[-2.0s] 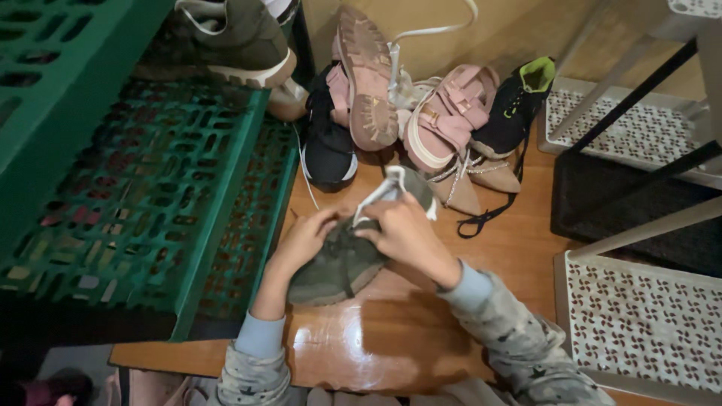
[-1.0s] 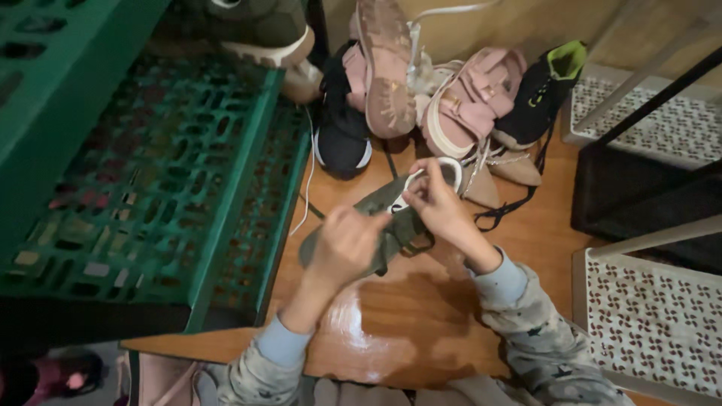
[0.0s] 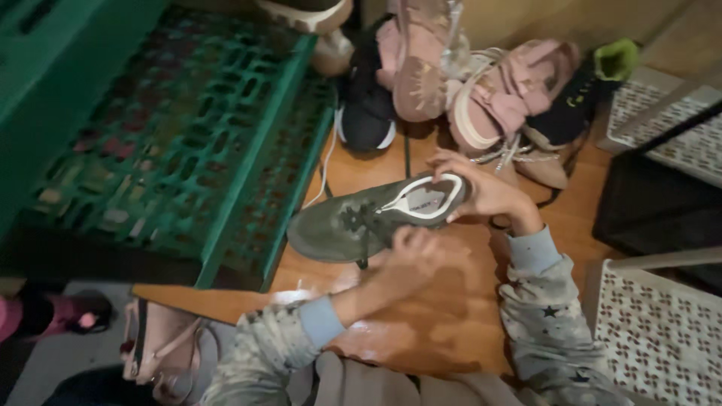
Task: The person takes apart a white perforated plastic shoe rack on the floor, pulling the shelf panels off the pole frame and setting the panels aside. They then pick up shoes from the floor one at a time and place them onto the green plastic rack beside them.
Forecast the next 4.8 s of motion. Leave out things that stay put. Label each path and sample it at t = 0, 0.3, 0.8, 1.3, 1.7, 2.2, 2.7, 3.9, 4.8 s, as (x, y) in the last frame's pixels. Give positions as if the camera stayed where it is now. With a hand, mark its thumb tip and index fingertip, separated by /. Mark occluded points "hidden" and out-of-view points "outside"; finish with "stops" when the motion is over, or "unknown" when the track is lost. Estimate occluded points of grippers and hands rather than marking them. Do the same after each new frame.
olive green sneaker: (378, 217) (396, 197) (298, 193) (273, 225) (259, 239) stops
pink platform sandal: (510, 95) (510, 95) (510, 95) (510, 95) (510, 95) (510, 95) (510, 95) (483, 189) (465, 182)
left hand: (435, 266)/(441, 252) (430, 264)/(436, 254) (373, 243)/(369, 234) (379, 255)/(378, 240) (395, 247)/(395, 237) (409, 193)/(407, 188) (414, 199)/(413, 197) (416, 211)/(410, 172) (402, 186)/(390, 158)
right hand: (449, 224)/(435, 178) (447, 217)/(449, 171) (304, 218)/(301, 163) (299, 253)/(274, 204) (336, 214)/(314, 192) (484, 177)/(482, 173) (507, 166)/(519, 151) (477, 159)/(497, 137) (523, 195)/(522, 130)

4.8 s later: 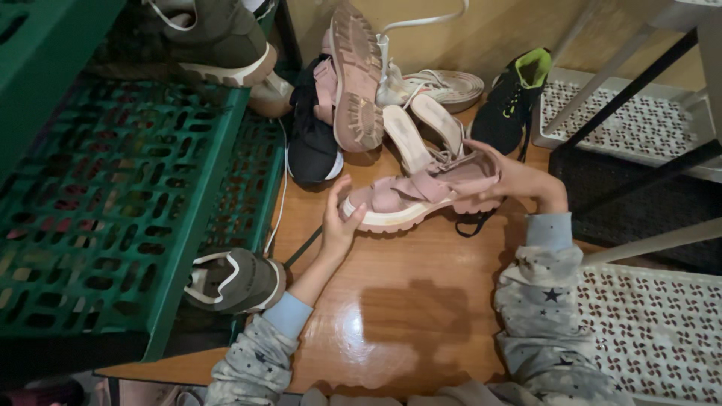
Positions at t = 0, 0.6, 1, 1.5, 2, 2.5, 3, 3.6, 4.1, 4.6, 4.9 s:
pink platform sandal: (422, 194) (436, 186) (417, 160) (275, 118) (144, 104) (138, 118) (103, 163) (90, 200) (102, 220) stops
pink platform sandal: (352, 79) (352, 79) (352, 79) (352, 79) (352, 79) (352, 79) (352, 79) (352, 79) (352, 79) (352, 82) (391, 105)
left hand: (364, 207)/(348, 181) (368, 217)/(363, 191) (262, 207)/(238, 188) (228, 200)/(216, 187) (226, 204)/(219, 196) (229, 205)/(222, 198) (243, 214)/(234, 204) (266, 230)/(262, 221) (354, 221)/(349, 200) (354, 219)/(351, 201) (350, 214)/(346, 196)
right hand: (476, 198)/(464, 139) (482, 185)/(481, 138) (465, 171)/(483, 122) (352, 146)/(373, 94) (189, 104)/(192, 70) (190, 146)/(193, 69) (179, 193)/(172, 112) (200, 232)/(178, 148) (352, 142)/(382, 98) (351, 127)/(373, 92) (421, 120)/(401, 109)

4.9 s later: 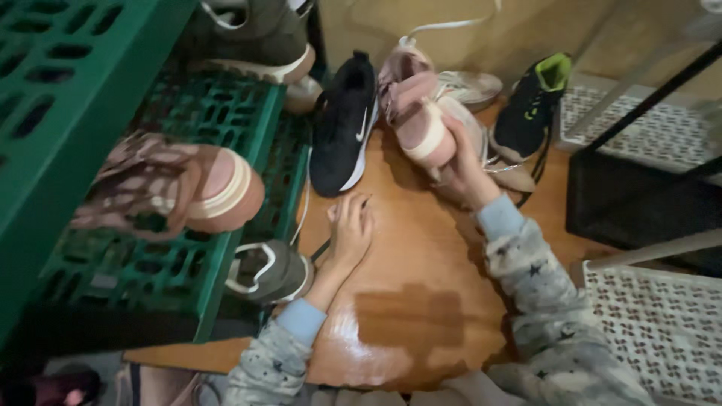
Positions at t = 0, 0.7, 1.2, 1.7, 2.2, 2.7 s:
pink platform sandal: (415, 106) (397, 143) (411, 139) (308, 39) outside (64, 123)
left hand: (369, 212)/(366, 194) (382, 232)/(375, 191) (378, 226)/(389, 203) (136, 320)/(116, 310) (180, 300)/(167, 278) (385, 243)/(384, 225)
right hand: (445, 122)/(424, 110) (385, 222)/(402, 183) (410, 197)/(438, 169) (418, 175)/(469, 63) (119, 189)/(135, 22) (391, 220)/(382, 204)

